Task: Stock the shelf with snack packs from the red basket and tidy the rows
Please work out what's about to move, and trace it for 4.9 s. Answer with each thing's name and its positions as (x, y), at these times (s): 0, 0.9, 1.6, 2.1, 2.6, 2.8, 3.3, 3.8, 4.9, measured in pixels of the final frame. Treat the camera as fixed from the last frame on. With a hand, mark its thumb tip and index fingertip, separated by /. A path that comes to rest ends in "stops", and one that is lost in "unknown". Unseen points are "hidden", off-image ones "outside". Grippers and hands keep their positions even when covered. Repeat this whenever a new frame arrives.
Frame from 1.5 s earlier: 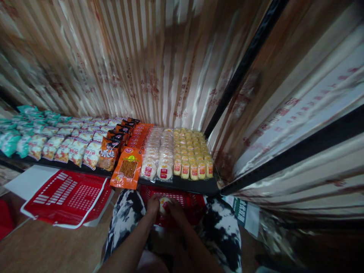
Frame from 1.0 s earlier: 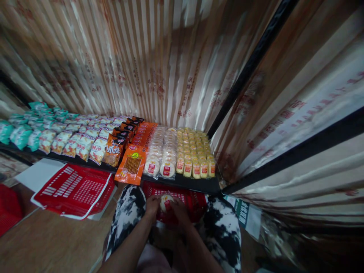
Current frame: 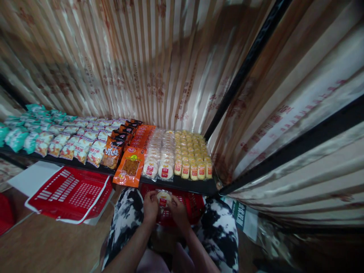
round white pastry pack with red label: (163, 199) (165, 185) (166, 177) (156, 176) (150, 172) (150, 172) (150, 170) stops
left hand: (155, 197)/(156, 194) (157, 192)/(159, 183) (159, 187)/(163, 178) (153, 183)/(153, 175) (150, 178)/(145, 170) (152, 177)/(145, 168) (152, 175)/(147, 167) stops
right hand: (168, 202)/(166, 198) (169, 188)/(168, 182) (169, 180)/(170, 173) (161, 178)/(160, 172) (156, 173)/(155, 170) (156, 173)/(155, 169) (164, 176)/(162, 169) (164, 177)/(162, 169) (164, 173)/(161, 166)

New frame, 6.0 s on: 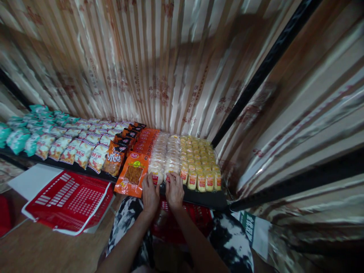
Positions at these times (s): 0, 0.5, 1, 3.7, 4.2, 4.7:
left hand: (157, 183)/(152, 173) (156, 187)/(152, 175) (157, 195)/(156, 182) unknown
right hand: (169, 181)/(166, 174) (171, 188)/(165, 179) (171, 195)/(165, 187) unknown

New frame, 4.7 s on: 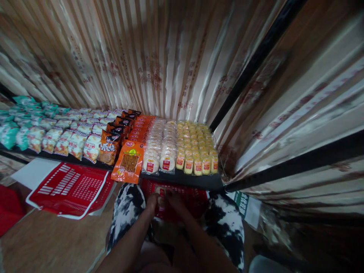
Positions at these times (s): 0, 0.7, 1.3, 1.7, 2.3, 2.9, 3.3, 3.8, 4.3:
round white pastry pack with red label: (161, 197) (163, 203) (165, 201) (163, 202) (164, 190) (169, 170) (167, 167) stops
left hand: (161, 192)/(162, 195) (166, 195)/(165, 200) (162, 201)/(162, 195) (161, 198)/(158, 195) (157, 186)/(158, 180) (154, 177)/(156, 170) (154, 176)/(156, 168) (153, 174)/(153, 166) (153, 170)/(152, 165)
right hand: (166, 194)/(162, 191) (168, 202)/(159, 190) (167, 200)/(167, 197) (166, 201)/(166, 202) (169, 192)/(169, 190) (174, 172)/(175, 175) (172, 169)/(173, 168) (172, 171)/(179, 159) (171, 172)/(172, 160)

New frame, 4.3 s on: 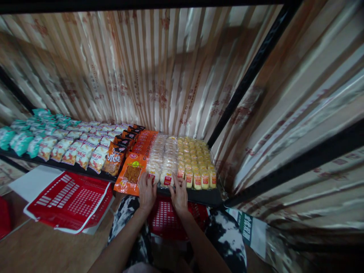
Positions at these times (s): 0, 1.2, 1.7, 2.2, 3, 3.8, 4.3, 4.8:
left hand: (155, 182)/(154, 177) (167, 179)/(162, 167) (171, 182)/(163, 168) (171, 180)/(165, 167) (171, 179)/(164, 166) (170, 179)/(160, 166) (161, 182)/(155, 171) (158, 187)/(158, 175)
right hand: (172, 185)/(173, 173) (181, 173)/(180, 163) (180, 173)/(180, 164) (180, 173)/(180, 165) (180, 174)/(179, 165) (181, 174)/(181, 163) (173, 193)/(167, 181) (169, 192)/(166, 181)

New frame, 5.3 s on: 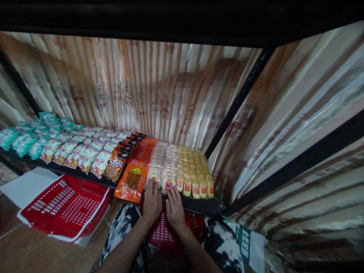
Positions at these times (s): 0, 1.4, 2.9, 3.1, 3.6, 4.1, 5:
left hand: (158, 194)/(158, 182) (178, 202)/(183, 189) (185, 204)/(192, 193) (187, 203)/(195, 192) (193, 203)/(200, 193) (193, 204)/(200, 193) unknown
right hand: (168, 200)/(166, 189) (188, 209)/(182, 198) (194, 207)/(192, 196) (194, 207)/(193, 195) (203, 207)/(201, 197) (204, 206)/(203, 195) (206, 194)/(210, 185)

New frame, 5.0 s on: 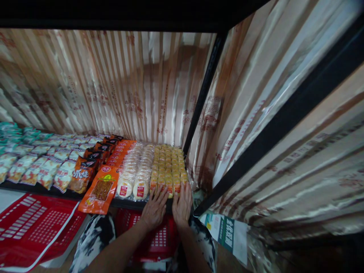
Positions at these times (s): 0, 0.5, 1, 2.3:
right hand: (177, 193)/(183, 182) (169, 187)/(181, 177) (168, 187)/(178, 177) (173, 189)/(178, 178)

